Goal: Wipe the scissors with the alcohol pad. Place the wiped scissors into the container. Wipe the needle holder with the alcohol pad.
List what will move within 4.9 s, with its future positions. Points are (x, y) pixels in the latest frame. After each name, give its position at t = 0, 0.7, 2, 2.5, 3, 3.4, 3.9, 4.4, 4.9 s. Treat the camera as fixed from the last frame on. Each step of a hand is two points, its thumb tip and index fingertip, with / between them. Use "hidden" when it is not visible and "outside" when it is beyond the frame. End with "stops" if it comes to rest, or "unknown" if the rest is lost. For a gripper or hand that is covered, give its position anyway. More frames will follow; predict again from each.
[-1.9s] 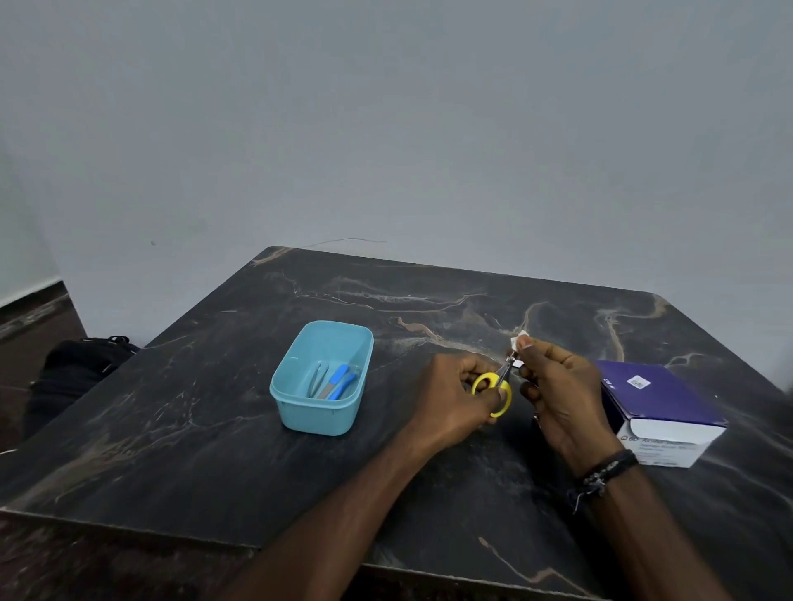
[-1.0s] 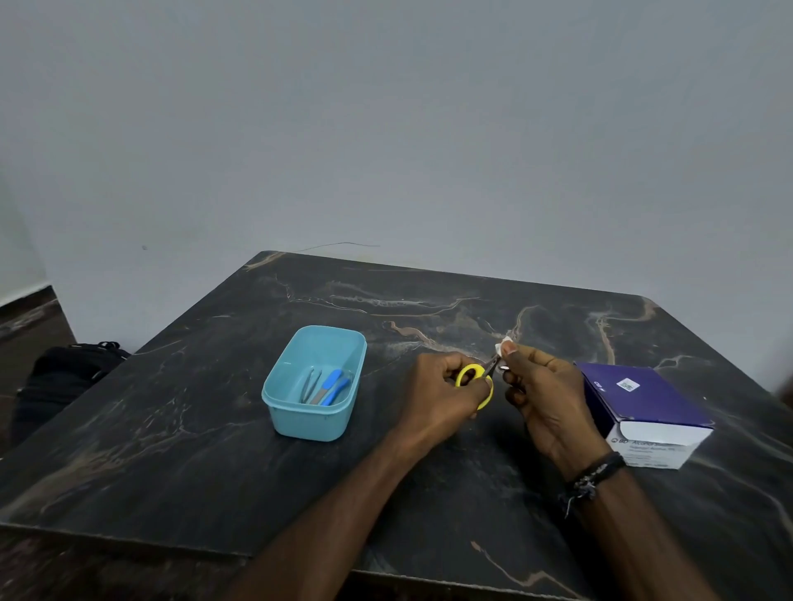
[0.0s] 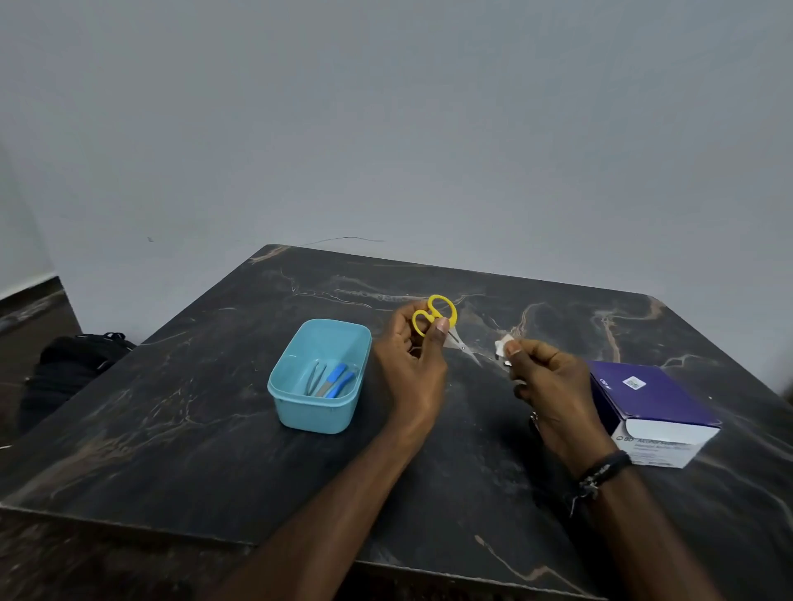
yellow-handled scissors: (446, 328) (456, 349) (466, 325) (328, 326) (329, 380) (329, 384) stops
small white alcohol pad: (503, 346) (462, 376) (517, 337) (524, 333) (527, 332) (540, 325) (548, 321) (549, 320) (512, 341)
small metal clipper-like tool (needle holder): (533, 420) (533, 420) (533, 420) (533, 420) (533, 420) (533, 420) (533, 420) (516, 444) (477, 367)
left hand: (443, 320)/(434, 308) (457, 330)/(448, 306) (467, 311)/(460, 301) (324, 326)/(342, 320) (326, 376)/(343, 359) (423, 348)/(426, 331) (536, 391)/(513, 403) (519, 407)/(512, 409) (473, 341)/(475, 348)
right hand: (505, 343)/(498, 342) (463, 372)/(456, 375) (519, 333)/(514, 332) (526, 330)/(522, 327) (529, 330)/(526, 327) (543, 323)/(539, 320) (556, 318)/(552, 318) (554, 317)/(551, 317) (515, 341)/(519, 332)

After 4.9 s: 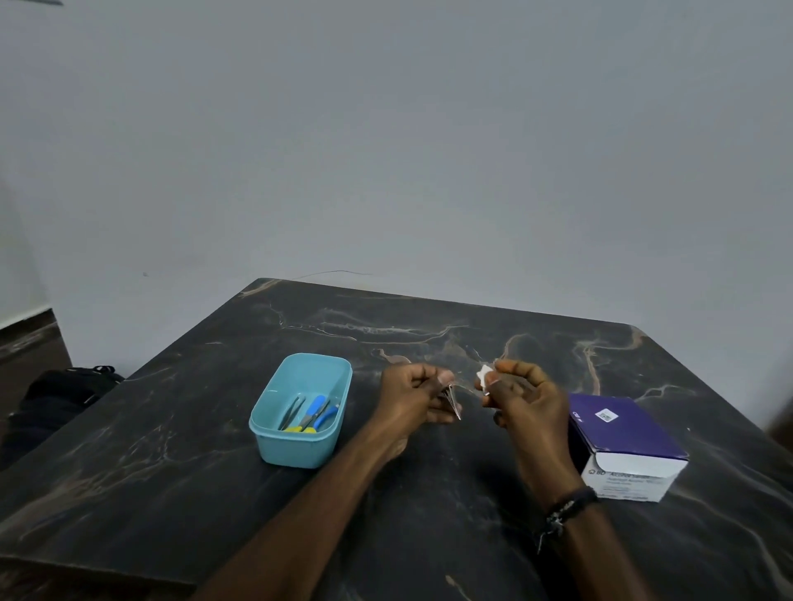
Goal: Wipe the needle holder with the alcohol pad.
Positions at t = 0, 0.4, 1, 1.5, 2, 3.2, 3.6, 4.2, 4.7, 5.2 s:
small white alcohol pad: (484, 374) hidden hidden hidden hidden (479, 384) (472, 385) (474, 382) (479, 377) (480, 377)
left hand: (450, 375)/(451, 382) (442, 368)/(443, 373) (448, 377)/(460, 378) (442, 372)/(451, 391) (451, 385)/(461, 408) (460, 402)/(466, 380) (461, 403)/(464, 374) (463, 407)/(455, 374) (464, 411)/(462, 399) (464, 410)/(461, 404)
right hand: (488, 375)/(492, 365) (450, 388)/(447, 400) (455, 394)/(442, 409) (447, 399)/(445, 412) (472, 395)/(463, 407) (484, 385)/(481, 380) (477, 389)/(471, 382) (471, 387)/(477, 372) (472, 382)/(487, 360) (474, 384)/(489, 359)

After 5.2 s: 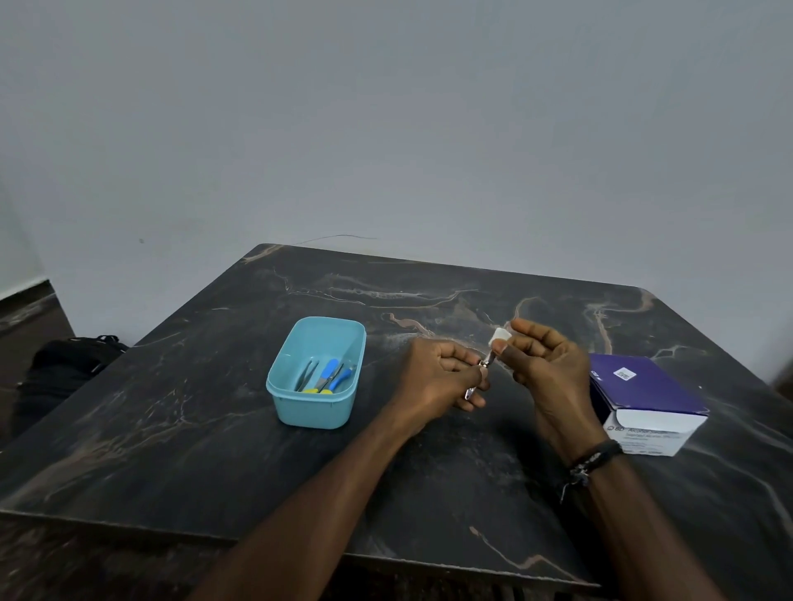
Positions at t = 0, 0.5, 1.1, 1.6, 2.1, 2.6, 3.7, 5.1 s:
small white alcohol pad: (499, 337) (495, 340) (495, 342) (497, 342) (474, 357) (488, 344) (489, 347) (506, 342)
small metal clipper-like tool (needle holder): (480, 373) (479, 374) (476, 377) (459, 332) (457, 326) (474, 338) (486, 352) (483, 345)
left hand: (483, 370)/(479, 364) (483, 369)/(479, 363) (483, 370)/(480, 365) (468, 338)/(454, 316) (462, 335)/(456, 324) (474, 351)/(473, 335) (483, 364)/(468, 326) (471, 347)/(455, 330)
right hand: (494, 344)/(508, 320) (490, 346)/(505, 323) (489, 347)/(497, 329) (490, 351)/(493, 325) (470, 363)/(478, 346) (495, 343)/(493, 336) (485, 354)/(491, 334) (499, 344)/(504, 333)

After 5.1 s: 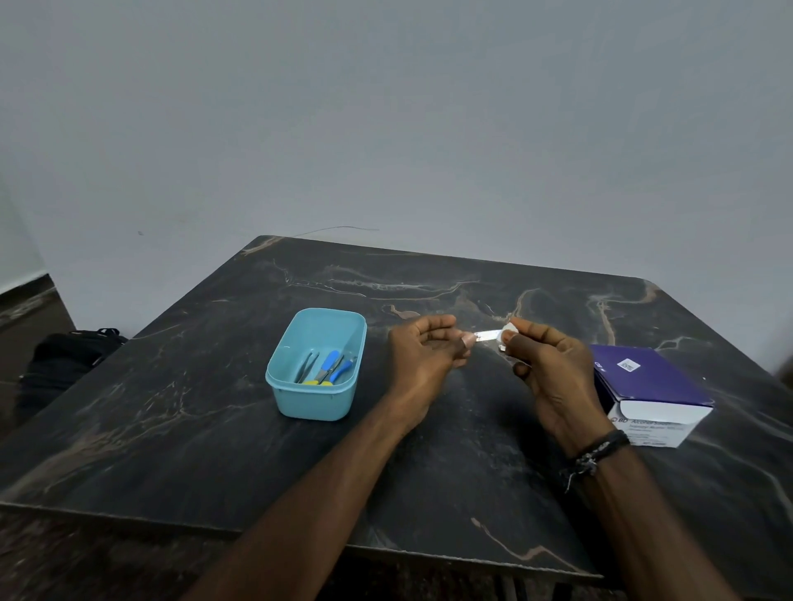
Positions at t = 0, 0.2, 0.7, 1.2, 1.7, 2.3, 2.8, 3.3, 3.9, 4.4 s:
small white alcohol pad: (508, 333) (507, 331) (468, 357) (476, 351) (480, 346) (483, 343) (489, 338) (503, 335) (497, 329) (493, 333)
small metal clipper-like tool (needle holder): (484, 336) (480, 334) (457, 331) (470, 350) (472, 350) (470, 347) (476, 352) (492, 357) (471, 342) (457, 338)
left hand: (472, 338)/(456, 321) (474, 342)/(455, 325) (454, 326)/(455, 324) (472, 341)/(475, 341) (474, 340)/(476, 344) (470, 336)/(475, 339) (477, 349)/(480, 338) (485, 365)/(490, 329) (471, 345)/(468, 332) (459, 335)/(456, 322)
right hand: (501, 335)/(506, 324) (501, 335)/(506, 323) (467, 360)/(469, 347) (472, 356)/(477, 342) (472, 352)/(481, 336) (481, 346)/(489, 331) (490, 341)/(498, 329) (499, 338)/(510, 326) (493, 332)/(508, 316) (495, 333)/(501, 322)

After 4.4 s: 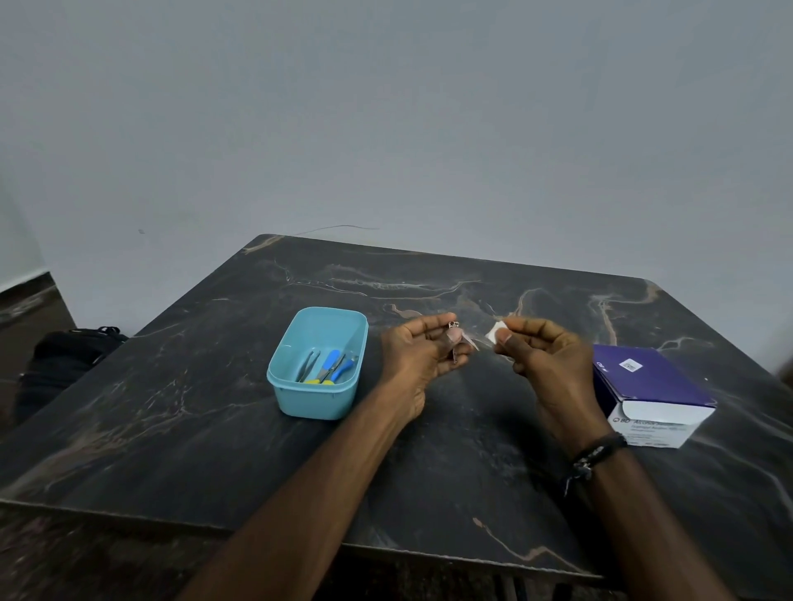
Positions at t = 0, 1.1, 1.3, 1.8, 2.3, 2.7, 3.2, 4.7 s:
small white alcohol pad: (496, 332) (481, 349) (474, 355) (470, 364) (480, 358) (486, 357) (466, 349) (475, 350)
small metal clipper-like tool (needle holder): (460, 337) (467, 343) (469, 345) (467, 349) (476, 348) (472, 353) (460, 359) (468, 350)
left hand: (461, 334)/(458, 322) (456, 337)/(464, 322) (458, 340)/(467, 325) (463, 340)/(467, 324) (471, 346)/(473, 328) (473, 353)/(473, 339) (463, 346)/(461, 337) (465, 338)/(466, 324)
right hand: (498, 332)/(504, 321) (488, 347)/(483, 332) (480, 351)/(477, 337) (468, 359)/(469, 342) (479, 354)/(477, 339) (486, 356)/(488, 332) (469, 356)/(469, 342) (480, 346)/(484, 337)

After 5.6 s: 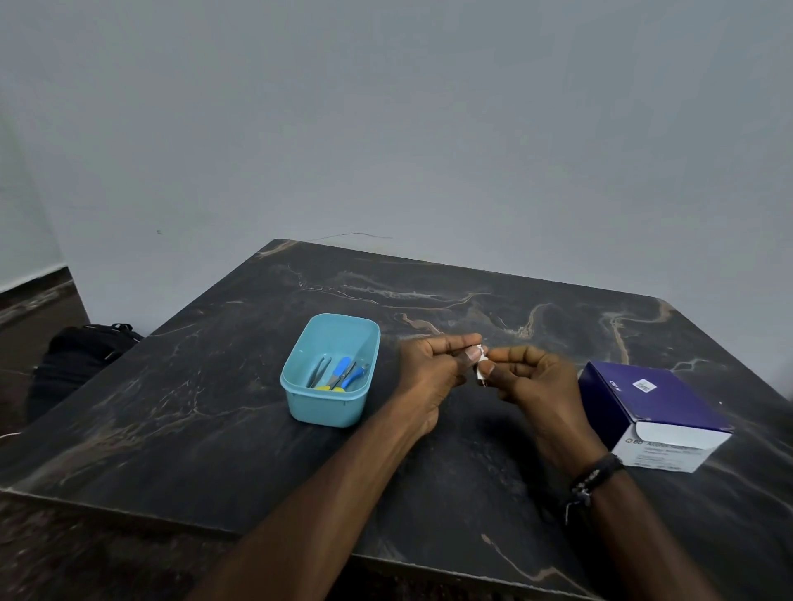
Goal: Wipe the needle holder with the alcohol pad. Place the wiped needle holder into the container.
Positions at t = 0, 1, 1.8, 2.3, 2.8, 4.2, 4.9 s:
small white alcohol pad: (483, 361) (479, 370) (475, 372) (470, 368) (485, 367) (510, 346) (510, 342)
small metal clipper-like tool (needle holder): (480, 364) (477, 361) (472, 363) (469, 358) (450, 345) (466, 317) hidden
left hand: (481, 351)/(483, 339) (487, 349)/(480, 335) (480, 334)/(480, 338) (471, 334)/(465, 333) (450, 318)/(443, 321) (474, 330)/(465, 295) (351, 361)/(344, 339)
right hand: (480, 363)/(487, 355) (480, 363)/(487, 352) (481, 377)/(480, 364) (478, 369)/(477, 360) (492, 371)/(491, 363) (515, 346)/(520, 335) (496, 342)/(506, 337)

